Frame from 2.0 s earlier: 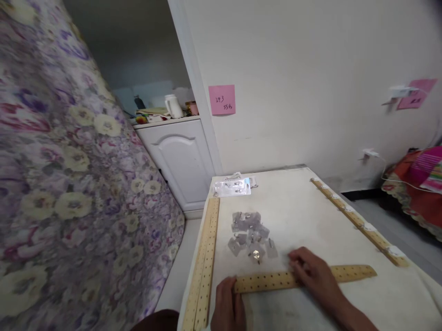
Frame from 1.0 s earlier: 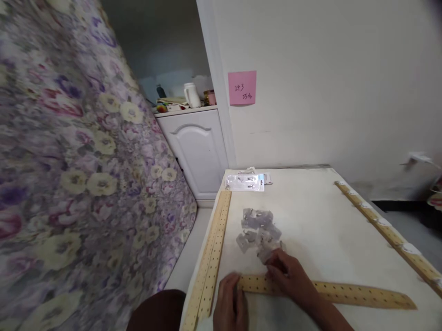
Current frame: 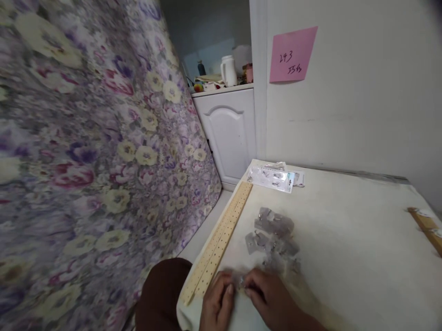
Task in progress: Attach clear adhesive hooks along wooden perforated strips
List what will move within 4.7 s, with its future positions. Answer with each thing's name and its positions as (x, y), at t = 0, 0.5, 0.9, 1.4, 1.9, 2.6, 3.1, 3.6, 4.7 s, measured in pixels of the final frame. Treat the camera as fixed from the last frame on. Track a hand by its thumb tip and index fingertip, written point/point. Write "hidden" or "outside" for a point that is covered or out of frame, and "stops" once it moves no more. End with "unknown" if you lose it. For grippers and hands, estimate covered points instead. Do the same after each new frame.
clear adhesive hook: (239, 281) (241, 286) (241, 293) (241, 296) (251, 305) (249, 294) (240, 293) stops
left hand: (232, 289)/(240, 287) (233, 288)/(237, 302) (237, 299)/(243, 309) (231, 290)/(235, 306) (243, 285)/(242, 301) (237, 296)/(238, 281) (239, 296)/(241, 284) (240, 295)/(242, 285) (233, 302)/(239, 284)
right hand: (251, 293)/(247, 294) (257, 286)/(249, 286) (255, 283)/(247, 275) (259, 293)/(251, 288) (255, 290)/(247, 279) (256, 278)/(250, 271) (252, 275)/(246, 269) stops

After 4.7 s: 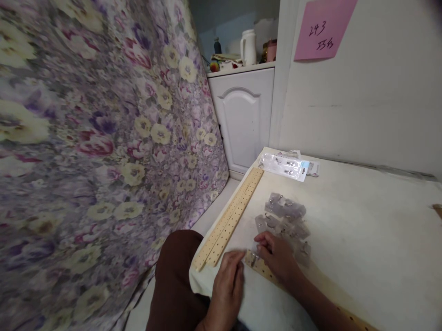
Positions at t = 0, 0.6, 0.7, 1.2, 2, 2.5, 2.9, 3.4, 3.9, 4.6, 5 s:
wooden perforated strip: (335, 306) (335, 306) (335, 306) (335, 306) (335, 306) (320, 301) (322, 299) (333, 307) stops
clear adhesive hook: (253, 256) (253, 255) (253, 255) (254, 255) (254, 253) (248, 234) stops
clear adhesive hook: (303, 251) (303, 251) (303, 251) (303, 251) (303, 251) (303, 251) (303, 251) (303, 252) (301, 247) (304, 240) (308, 251)
left hand: (242, 269)/(248, 255) (243, 272)/(256, 262) (243, 272)/(256, 261) (243, 272)/(256, 262) (242, 269)/(251, 257) (243, 268)/(246, 254) (241, 268)/(245, 263) (244, 268)/(248, 263) (246, 268)/(250, 263) (249, 268)/(252, 262) (259, 279)/(261, 280)
right hand: (261, 247)/(255, 243) (260, 248)/(256, 243) (259, 250)/(256, 243) (258, 255)/(256, 244) (267, 251)/(261, 244) (298, 296)/(295, 280) (292, 284)/(291, 279) (314, 256)/(309, 252) (310, 243)/(302, 238) (312, 240)/(304, 240) (311, 246)/(305, 246)

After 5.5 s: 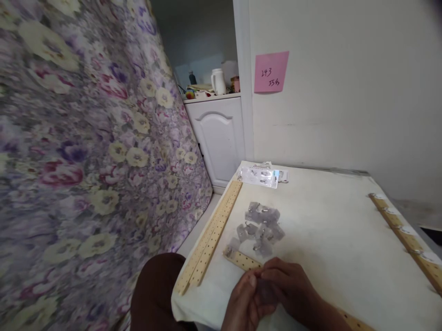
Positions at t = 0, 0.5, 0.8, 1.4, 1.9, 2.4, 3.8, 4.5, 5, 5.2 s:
clear adhesive hook: (265, 290) (265, 298) (264, 292) (251, 280) (258, 278) (255, 274) (248, 262) stops
left hand: (255, 275)/(265, 272) (261, 285)/(268, 278) (269, 292)/(268, 274) (255, 274)/(252, 265) (252, 277)/(252, 273) (252, 280)/(246, 285) (240, 273)/(245, 266) stops
right hand: (269, 281)/(260, 283) (266, 286)/(261, 290) (270, 278)/(258, 278) (262, 284)/(265, 278) (267, 275)/(266, 276) (265, 281)/(261, 268) (256, 253)/(250, 251) (257, 252)/(250, 251) (256, 256)/(250, 251) (256, 256)/(250, 252)

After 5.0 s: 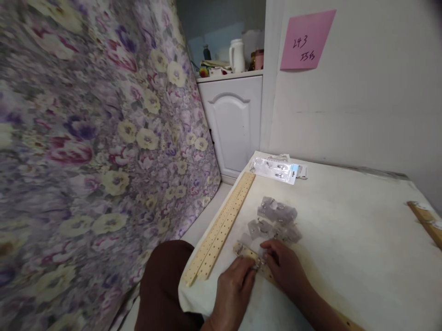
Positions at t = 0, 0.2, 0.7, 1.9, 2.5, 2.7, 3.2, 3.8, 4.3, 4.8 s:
wooden perforated strip: (307, 300) (307, 300) (307, 300) (307, 300) (307, 300) (307, 300) (307, 300) (298, 286) (296, 288) (283, 300)
left hand: (254, 271)/(259, 268) (253, 272)/(259, 268) (254, 271)/(260, 267) (250, 284)/(260, 270) (251, 284)/(260, 270) (251, 284)/(261, 272) (255, 282)/(261, 275) (248, 283)/(258, 274) (247, 282)/(255, 282) (246, 284)/(255, 288)
right hand: (269, 255)/(262, 249) (269, 256)/(262, 249) (271, 256)/(263, 249) (270, 257)/(262, 249) (269, 257)/(263, 250) (265, 261)/(263, 250) (264, 262)/(262, 249) (282, 273)/(278, 261) (299, 310)/(299, 302) (290, 291)/(288, 286)

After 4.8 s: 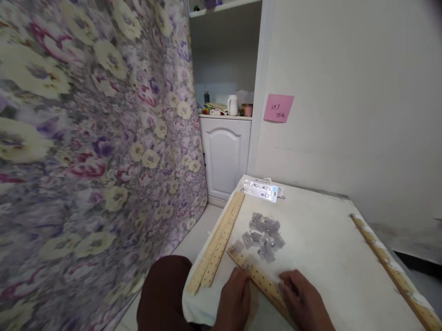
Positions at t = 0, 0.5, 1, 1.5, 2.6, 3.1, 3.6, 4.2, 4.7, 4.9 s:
clear adhesive hook: (267, 253) (266, 250) (273, 258) (271, 278) stops
left hand: (248, 281)/(255, 284) (249, 286)/(257, 285) (251, 286)/(259, 285) (258, 296)/(261, 293) (259, 301)/(266, 286) (260, 299)/(267, 287) (261, 292)/(265, 287) (261, 287)/(265, 290) stops
right hand: (282, 282)/(280, 281) (270, 254)/(268, 245) (277, 256)/(280, 261) (271, 272)/(272, 277) (270, 274)/(269, 278) stops

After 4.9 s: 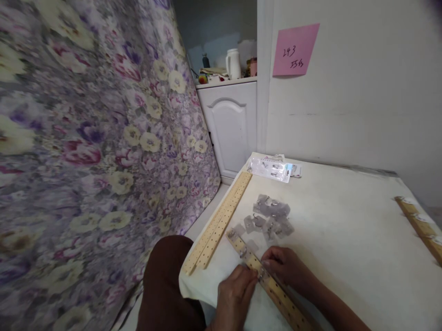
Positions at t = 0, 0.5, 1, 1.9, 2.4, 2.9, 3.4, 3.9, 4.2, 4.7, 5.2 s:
left hand: (255, 279)/(261, 279) (255, 279)/(260, 279) (254, 280)/(260, 280) (256, 279)/(259, 285) (254, 280)/(260, 279) (254, 281)/(262, 273) (257, 277)/(263, 273) (257, 276)/(262, 278) (258, 275)/(263, 277) (256, 277)/(263, 275) (250, 272)/(254, 272)
right hand: (268, 263)/(266, 267) (269, 263)/(266, 268) (268, 263)/(266, 267) (265, 272)/(265, 261) (271, 263)/(270, 260) (272, 262)/(269, 256) (271, 265)/(270, 259) (271, 266)/(269, 259) (269, 266)/(269, 259) (269, 265)/(270, 259) (284, 246)/(284, 251)

